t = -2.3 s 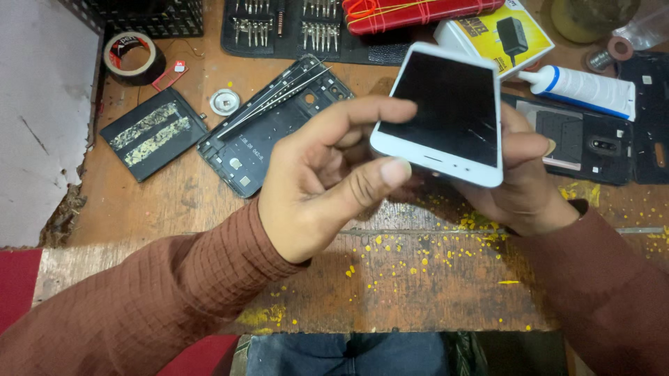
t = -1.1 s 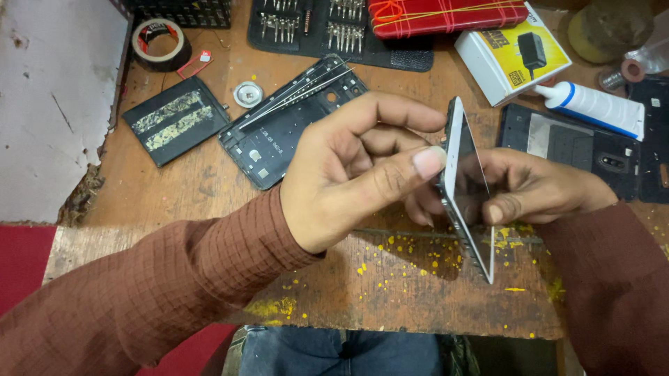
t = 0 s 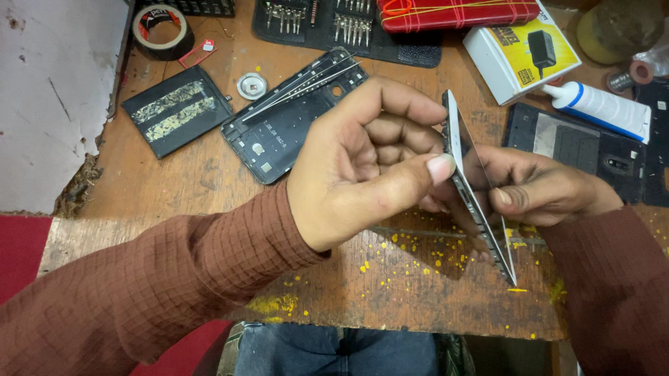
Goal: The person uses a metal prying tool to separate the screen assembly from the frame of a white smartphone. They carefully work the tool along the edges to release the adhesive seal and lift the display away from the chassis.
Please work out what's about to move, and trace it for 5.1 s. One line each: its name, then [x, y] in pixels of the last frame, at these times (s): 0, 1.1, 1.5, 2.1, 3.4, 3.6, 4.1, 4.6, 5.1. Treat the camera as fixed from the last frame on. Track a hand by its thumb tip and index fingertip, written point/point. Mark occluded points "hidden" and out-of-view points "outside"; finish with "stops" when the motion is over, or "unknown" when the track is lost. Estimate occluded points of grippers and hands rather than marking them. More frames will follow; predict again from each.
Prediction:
white smartphone: [478, 186] [467, 174] [471, 174] [464, 166] [461, 161] [460, 160] [458, 153] [460, 148] [460, 143]
left hand: [433, 172]/[437, 116] [424, 153]/[436, 126] [423, 144]/[435, 111] [440, 169]/[421, 132] [432, 172]/[414, 139] [431, 171]/[416, 140] [426, 167]/[415, 138] [424, 158]/[415, 137] [422, 146]/[419, 117]
right hand: [502, 194]/[449, 189] [482, 191]/[437, 153] [489, 181]/[439, 157] [491, 172]/[441, 153] [484, 165]/[435, 142] [480, 166]/[435, 134] [477, 163]/[436, 129] [475, 165]/[440, 124] [475, 155]/[436, 111]

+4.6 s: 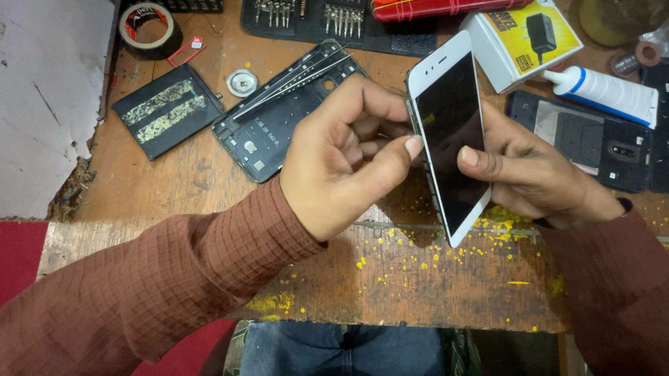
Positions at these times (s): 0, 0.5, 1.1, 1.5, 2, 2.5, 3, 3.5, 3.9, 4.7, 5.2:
white smartphone: [451, 136] [450, 131] [455, 120] [454, 120] [454, 119] [451, 114] [456, 114] [438, 127] [434, 111] stops
left hand: [412, 147]/[403, 125] [409, 134]/[406, 105] [421, 158]/[429, 144] [422, 158]/[429, 146] [411, 149]/[421, 144] [410, 145]/[415, 138] [420, 162]/[420, 137] [428, 185]/[417, 155] [421, 177]/[408, 144] [425, 192]/[410, 151] [422, 186]/[407, 158]
right hand: [467, 153]/[432, 112] [466, 143]/[427, 98] [475, 128]/[433, 84] [474, 128]/[433, 86] [471, 135]/[443, 70] [463, 127]/[439, 82] [470, 125]/[440, 80] [452, 150]/[427, 104] [427, 227]/[437, 78] [434, 206]/[446, 83] [426, 211]/[451, 84]

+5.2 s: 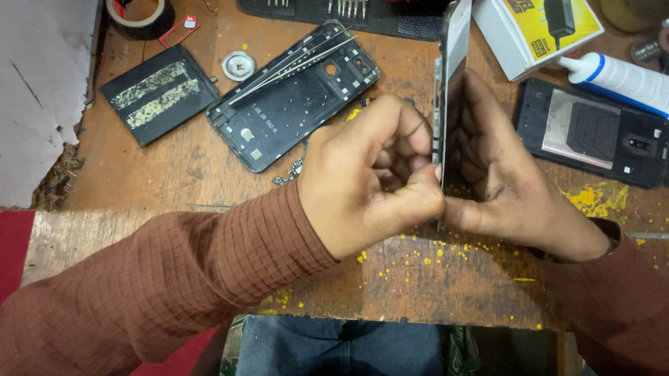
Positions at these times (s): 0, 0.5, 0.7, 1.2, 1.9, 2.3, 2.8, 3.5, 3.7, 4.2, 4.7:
white smartphone: [446, 108] [436, 117] [426, 130] [423, 135] [426, 129] [441, 118] [462, 111] [482, 110] [476, 111] [480, 107] [487, 106]
left hand: [433, 185]/[418, 155] [432, 172]/[415, 162] [429, 167]/[408, 162] [424, 159]/[405, 161] [421, 156]/[409, 153] [437, 189]/[417, 158] [442, 183]/[431, 149] [437, 199]/[429, 175] [436, 198]/[429, 174] [433, 193]/[441, 153] [438, 208]/[449, 151]
right hand: [435, 211]/[465, 73] [437, 214]/[445, 81] [443, 217]/[428, 101] [436, 213]/[416, 108] [435, 208]/[425, 98] [465, 152]/[432, 95] [480, 111]/[459, 85] [447, 171]/[485, 52] [447, 169]/[479, 62] [455, 145]/[491, 65] [463, 142]/[495, 58]

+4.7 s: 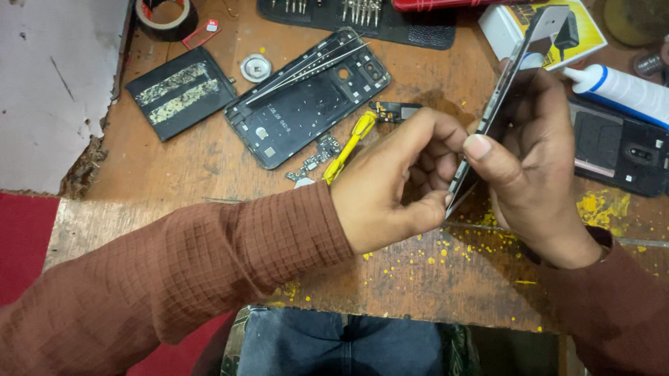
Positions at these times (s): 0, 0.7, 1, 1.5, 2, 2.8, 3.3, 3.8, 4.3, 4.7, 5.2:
white smartphone: [499, 110] [484, 116] [486, 116] [488, 116] [494, 113] [504, 112] [504, 111] [503, 112] [498, 113] [495, 111] [485, 118]
left hand: [449, 206]/[461, 152] [451, 186]/[454, 157] [455, 196]/[457, 157] [453, 220]/[465, 153] [456, 225]/[472, 154] [454, 233]/[474, 160] [455, 226]/[475, 161] [457, 221]/[473, 159] [454, 217]/[468, 161] [450, 211]/[461, 159] [452, 193]/[451, 166]
right hand: [474, 144]/[507, 66] [465, 151]/[483, 78] [474, 143]/[486, 84] [484, 136]/[483, 82] [495, 139]/[477, 88] [508, 144]/[475, 86] [500, 146]/[474, 86] [498, 150]/[474, 87] [488, 149]/[478, 87] [494, 150]/[479, 85] [477, 166]/[480, 83]

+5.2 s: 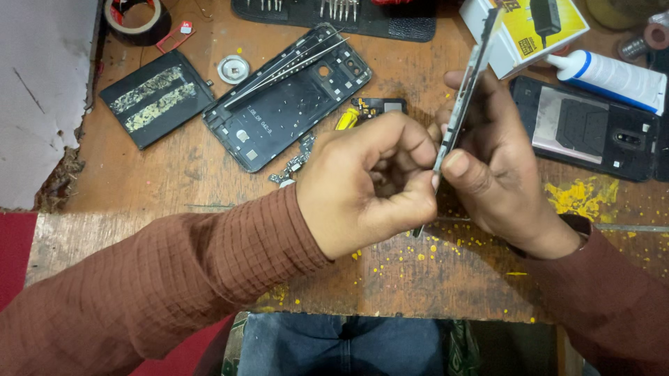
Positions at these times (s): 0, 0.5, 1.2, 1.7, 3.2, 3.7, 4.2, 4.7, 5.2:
white smartphone: [459, 115] [493, 101] [497, 103] [502, 99] [478, 96] [502, 175] [504, 183] stops
left hand: [429, 193]/[426, 166] [435, 207]/[454, 145] [430, 215]/[457, 147] [439, 196]/[456, 154] [415, 157]/[435, 126] [424, 192]/[453, 173] [428, 184]/[459, 168] stops
right hand: [452, 164]/[455, 79] [484, 124]/[484, 79] [496, 110]/[493, 68] [526, 87]/[491, 76] [469, 112]/[560, 28] [493, 135]/[520, 135] [504, 99]/[508, 142] [508, 96]/[506, 146] [507, 94]/[503, 147]

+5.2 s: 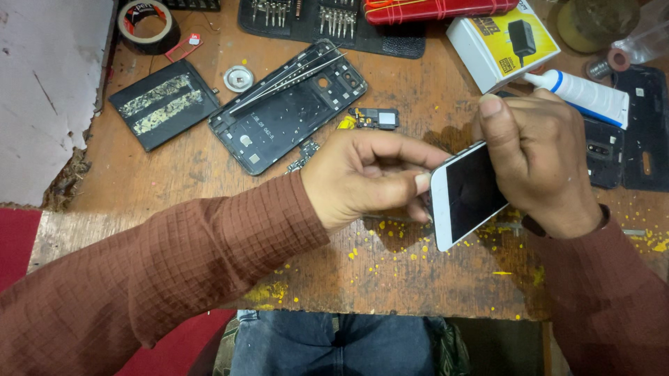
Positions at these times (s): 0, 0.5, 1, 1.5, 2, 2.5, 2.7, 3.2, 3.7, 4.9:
white smartphone: [486, 178] [487, 179] [486, 182] [485, 182] [491, 177] [491, 177] [491, 176] [490, 179] [489, 169] [511, 186]
left hand: [422, 180]/[449, 165] [422, 187]/[448, 165] [423, 193]/[447, 169] [424, 192]/[448, 168] [426, 182]/[453, 166] [427, 183]/[454, 164] [427, 183]/[452, 165] [431, 190]/[458, 165] [434, 213]/[446, 190] [431, 241]/[434, 229]
right hand: [490, 101]/[488, 150] [488, 102]/[489, 152] [487, 104]/[486, 152] [485, 102]/[484, 152] [487, 99]/[485, 148] [489, 95]/[485, 150] [491, 93]/[484, 149] [497, 93]/[489, 144] [539, 114]/[523, 150] [540, 182]/[530, 156]

